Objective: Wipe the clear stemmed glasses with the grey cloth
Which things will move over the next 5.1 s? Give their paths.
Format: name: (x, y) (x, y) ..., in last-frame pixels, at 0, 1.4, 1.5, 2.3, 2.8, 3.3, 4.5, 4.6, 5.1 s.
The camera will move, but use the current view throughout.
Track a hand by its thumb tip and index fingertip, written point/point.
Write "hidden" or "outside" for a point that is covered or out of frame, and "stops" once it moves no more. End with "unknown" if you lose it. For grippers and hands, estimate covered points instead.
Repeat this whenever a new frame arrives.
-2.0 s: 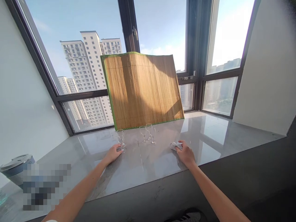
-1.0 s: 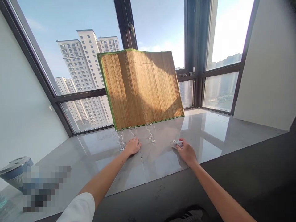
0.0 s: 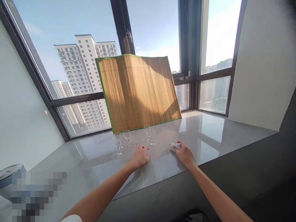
grey cloth: (175, 146) (173, 147) (172, 147) (173, 149) (174, 148) (172, 148) (172, 150) (170, 148) (155, 149)
clear stemmed glass: (119, 145) (119, 145) (119, 145) (119, 145) (119, 145) (119, 145) (148, 137) (145, 136) (139, 139)
clear stemmed glass: (148, 135) (148, 134) (147, 132) (129, 142) stops
left hand: (149, 154)/(148, 149) (157, 149)/(153, 140) (156, 142)/(151, 135) (134, 175)/(132, 161) (121, 172)/(121, 170) (112, 166)/(115, 163) (154, 147)/(155, 146) (153, 146)/(154, 145) (148, 146)/(150, 144)
right hand: (176, 147)/(177, 143) (177, 149)/(174, 138) (177, 150)/(172, 140) (175, 151)/(172, 142) (172, 149)/(178, 139) (177, 150)/(173, 141) (176, 151)/(170, 139) (171, 150)/(168, 137) (158, 150)/(152, 139)

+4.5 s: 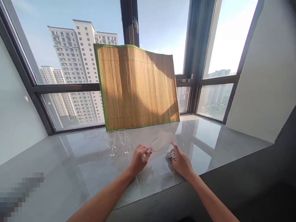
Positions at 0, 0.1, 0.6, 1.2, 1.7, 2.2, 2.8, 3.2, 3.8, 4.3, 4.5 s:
grey cloth: (171, 155) (169, 153) (154, 153) (157, 148) (159, 149) (160, 145) (156, 141) (155, 148) (159, 147) (161, 148) (167, 145)
clear stemmed glass: (157, 145) (155, 143) (147, 146) (145, 148) (147, 152) (150, 147) (147, 151) (145, 145) (150, 150) (151, 148) (146, 142)
left hand: (152, 150)/(153, 149) (151, 150)/(152, 148) (145, 149)/(147, 147) (140, 151)/(143, 149) (143, 153)/(147, 152) (146, 153)/(146, 156) (144, 155)/(145, 155) (144, 150)/(142, 156) (145, 155)/(145, 156) (145, 152)/(145, 153) (145, 149)/(143, 155)
right hand: (175, 157)/(170, 143) (171, 155)/(168, 141) (157, 154)/(151, 142) (158, 148)/(156, 139) (158, 150)/(157, 142) (160, 141)/(161, 134) (156, 144)/(154, 137) (151, 149)/(152, 140) (159, 147)/(158, 140) (161, 149)/(160, 138) (166, 145)/(167, 137)

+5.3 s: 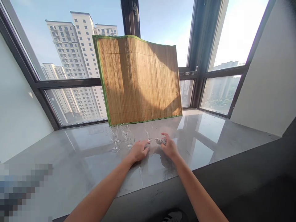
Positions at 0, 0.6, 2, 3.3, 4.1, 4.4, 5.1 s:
grey cloth: (161, 141) (148, 147) (151, 141) (158, 141) (161, 140) (158, 141) (145, 154)
clear stemmed glass: (148, 132) (149, 131) (155, 127) stops
clear stemmed glass: (126, 135) (126, 135) (144, 133) (151, 144) (148, 134) (147, 133) (147, 136)
left hand: (148, 147)/(150, 144) (135, 138)/(128, 132) (141, 141)/(142, 131) (146, 148)/(150, 140) (144, 144)/(145, 144) (146, 144)/(145, 146) (121, 135)/(119, 126)
right hand: (164, 144)/(162, 134) (154, 149)/(146, 141) (157, 147)/(153, 127) (160, 144)/(159, 131) (162, 143)/(163, 132) (161, 145)/(159, 134) (154, 155)/(143, 145)

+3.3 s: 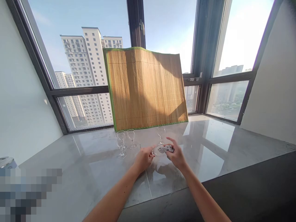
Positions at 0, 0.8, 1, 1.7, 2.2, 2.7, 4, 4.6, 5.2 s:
grey cloth: (166, 149) (169, 147) (166, 149) (153, 162) (158, 156) (160, 151) (150, 151) (158, 149) (158, 153)
clear stemmed glass: (158, 151) (155, 140) (153, 140) (154, 143) (162, 139) (160, 137) stops
clear stemmed glass: (121, 144) (121, 144) (121, 144) (121, 144) (121, 141) (124, 140) (138, 139) (150, 152) (153, 153)
left hand: (153, 156)/(157, 147) (151, 151)/(152, 151) (153, 151)/(151, 153) (129, 141)/(127, 133) (128, 146)/(125, 138) (130, 146)/(128, 140) (141, 142)/(137, 136) (147, 153)/(153, 149) (146, 152)/(152, 147)
right hand: (168, 151)/(167, 138) (170, 150)/(170, 139) (168, 153)/(166, 141) (162, 163)/(150, 152) (166, 160)/(158, 149) (169, 157)/(161, 146) (159, 155)/(149, 140) (164, 150)/(157, 140) (162, 156)/(157, 142)

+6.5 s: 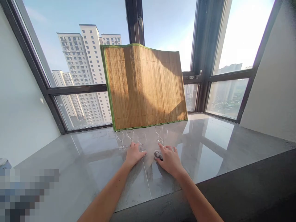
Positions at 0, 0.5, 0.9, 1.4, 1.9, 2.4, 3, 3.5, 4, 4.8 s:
grey cloth: (158, 155) (155, 155) (153, 157) (154, 158) (153, 157) (153, 158) (153, 158) (153, 158) (161, 152) (168, 153)
clear stemmed glass: (142, 141) (145, 141) (149, 137) stops
clear stemmed glass: (130, 136) (130, 136) (130, 136) (130, 136) (131, 137) (146, 138) (144, 139) (149, 139) (151, 141) (159, 151)
left hand: (145, 152)/(140, 147) (147, 155)/(149, 156) (146, 152)/(150, 149) (131, 144)/(129, 140) (136, 142)/(135, 141) (147, 145)/(147, 144) (146, 144)/(146, 145) (149, 145)/(149, 144) (145, 145)/(147, 143) (148, 149)/(153, 147)
right hand: (159, 158)/(158, 144) (162, 157)/(156, 148) (161, 159)/(154, 148) (161, 159)/(154, 148) (161, 160)/(154, 149) (161, 159)/(153, 149) (160, 160)/(152, 149) (160, 160)/(153, 149) (166, 156)/(162, 143) (173, 156)/(169, 141)

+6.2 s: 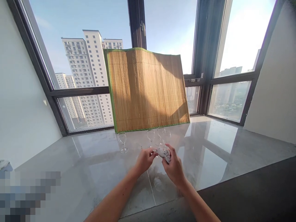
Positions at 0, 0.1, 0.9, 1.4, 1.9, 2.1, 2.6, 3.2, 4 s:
grey cloth: (164, 153) (166, 154) (171, 149) (170, 150) (168, 151) (167, 150) (168, 151) (171, 153) (178, 150)
clear stemmed glass: (160, 152) (159, 150) (154, 147) stops
clear stemmed glass: (123, 142) (123, 142) (123, 142) (123, 142) (122, 140) (131, 137) (157, 149) (162, 157) (160, 150)
left hand: (158, 153)/(159, 155) (156, 152)/(158, 154) (154, 153)/(153, 149) (124, 142)/(113, 139) (127, 141)/(124, 138) (133, 140)/(131, 136) (155, 155)/(156, 147) (156, 161)/(162, 155) (160, 157)/(158, 156)
right hand: (165, 157)/(165, 144) (166, 158)/(166, 144) (170, 152)/(173, 141) (170, 153)/(171, 142) (168, 154)/(169, 144) (168, 154)/(168, 143) (168, 154)/(170, 143) (174, 157)/(171, 144) (177, 152)/(181, 142)

